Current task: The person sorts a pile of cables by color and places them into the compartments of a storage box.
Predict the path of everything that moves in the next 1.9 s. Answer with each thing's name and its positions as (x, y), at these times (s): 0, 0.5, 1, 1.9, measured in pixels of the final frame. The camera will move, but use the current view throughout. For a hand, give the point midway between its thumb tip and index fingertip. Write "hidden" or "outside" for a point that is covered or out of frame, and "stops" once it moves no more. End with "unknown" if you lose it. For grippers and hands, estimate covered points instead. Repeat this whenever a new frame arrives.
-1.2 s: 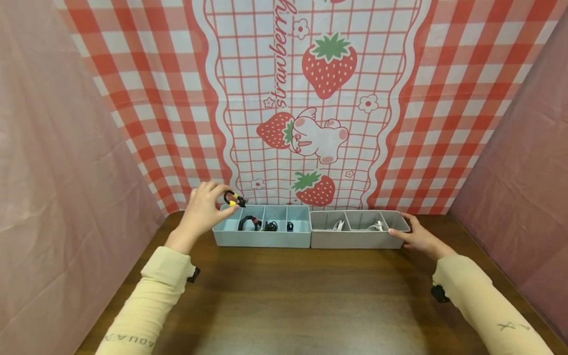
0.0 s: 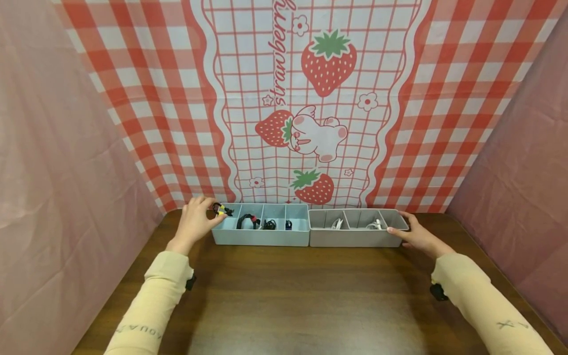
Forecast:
coiled black cable with yellow tie: (223, 210) (221, 218) stops

